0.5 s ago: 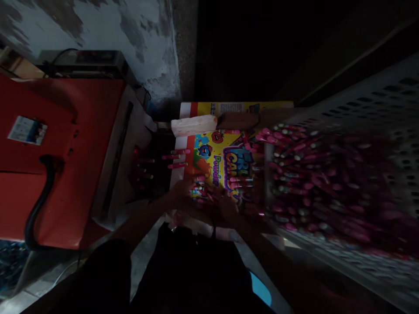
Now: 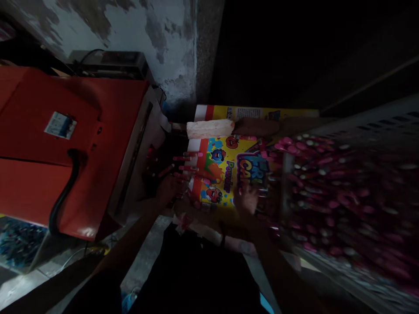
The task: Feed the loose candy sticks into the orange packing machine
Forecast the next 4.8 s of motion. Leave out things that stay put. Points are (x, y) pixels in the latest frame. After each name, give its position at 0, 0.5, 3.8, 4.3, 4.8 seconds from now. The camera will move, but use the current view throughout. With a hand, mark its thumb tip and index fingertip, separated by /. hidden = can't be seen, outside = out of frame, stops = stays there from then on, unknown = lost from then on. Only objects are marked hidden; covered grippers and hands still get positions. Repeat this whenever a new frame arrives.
bunch of pink candy sticks: hidden hidden hidden (217, 178) (211, 171)
right hand: (234, 187)/(242, 178) (187, 181)/(189, 170) unknown

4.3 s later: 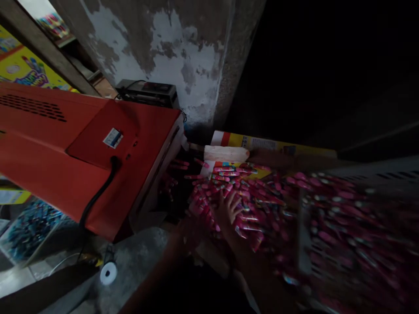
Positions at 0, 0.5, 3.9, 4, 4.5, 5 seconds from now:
bunch of pink candy sticks: (229, 202) (223, 194) (232, 196) (232, 196) (234, 195) (216, 190)
left hand: (194, 234)/(197, 225) (168, 238)/(170, 228) (173, 231)/(176, 225) (178, 220)/(181, 214) (194, 210)/(196, 203) (202, 183)/(202, 174)
right hand: (208, 200)/(221, 189) (195, 190)/(197, 179) (212, 196)/(221, 184) (225, 203)/(237, 191) (223, 205)/(236, 198) (218, 190)/(224, 179)

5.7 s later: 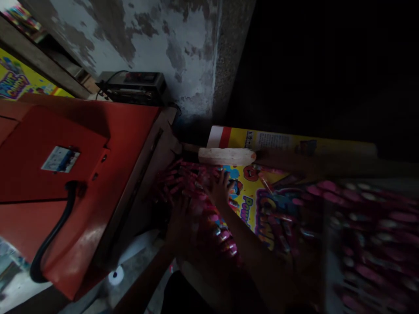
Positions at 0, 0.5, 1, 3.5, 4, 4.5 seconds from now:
bunch of pink candy sticks: (200, 199) (197, 204) (201, 216) hidden hidden hidden
bunch of pink candy sticks: hidden hidden hidden hidden (314, 237) (242, 215)
left hand: (189, 216)/(191, 201) (185, 189)/(180, 175) (179, 244)/(185, 233) unknown
right hand: (204, 184)/(211, 173) (211, 216)/(211, 198) (211, 229)/(220, 213) unknown

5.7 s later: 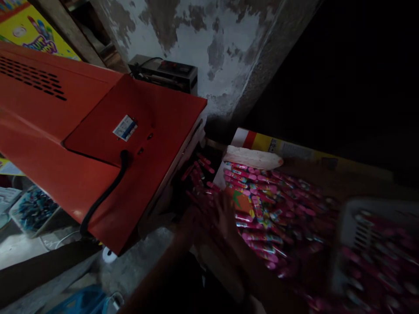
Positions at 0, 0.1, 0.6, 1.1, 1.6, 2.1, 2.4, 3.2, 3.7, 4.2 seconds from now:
bunch of pink candy sticks: (255, 209) (253, 211) (259, 214) (251, 207) (233, 206) (240, 207) (231, 199) (221, 200) (229, 201) (230, 184)
left hand: (196, 220)/(199, 208) (205, 209)/(207, 197) (256, 196)/(258, 181) (246, 196)/(251, 182) (229, 183)/(228, 167) (226, 179)/(228, 168) (223, 189)/(226, 174) (213, 188)/(215, 175) (220, 211)/(226, 195) (250, 187)/(252, 174)
right hand: (217, 208)/(218, 195) (216, 207)/(216, 194) (299, 202)/(318, 195) (254, 195)/(272, 189) (236, 194)/(247, 184) (256, 205)/(270, 196) (231, 187)/(240, 177) (214, 209)/(226, 196) (227, 238)/(237, 217) (296, 201)/(313, 194)

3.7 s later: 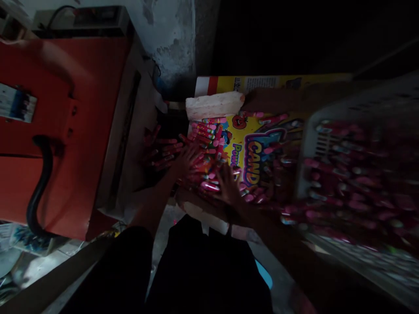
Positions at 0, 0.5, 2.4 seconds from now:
bunch of pink candy sticks: (203, 159) (199, 142) (197, 166)
left hand: (198, 171)/(201, 154) (220, 138)/(220, 125) (287, 183)/(295, 162)
right hand: (211, 191)/(216, 171) (263, 136)/(278, 125) (336, 179)/(361, 177)

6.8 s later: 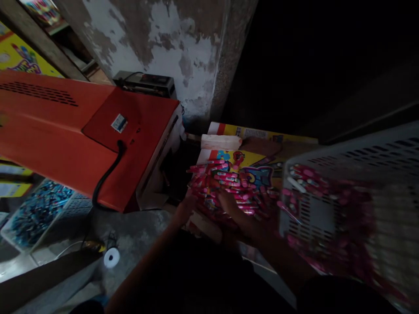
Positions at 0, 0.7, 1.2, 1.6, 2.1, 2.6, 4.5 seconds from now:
bunch of pink candy sticks: (226, 188) (223, 189) (221, 191) (235, 200) (231, 189) (210, 172) (204, 174)
left hand: (197, 200)/(197, 198) (215, 213)/(215, 214) (200, 200)/(201, 199) unknown

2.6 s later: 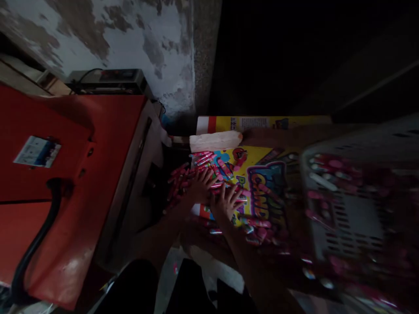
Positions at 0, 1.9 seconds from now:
left hand: (213, 195)/(218, 178) (205, 204)/(215, 197)
right hand: (213, 193)/(225, 183) (343, 225)/(339, 216)

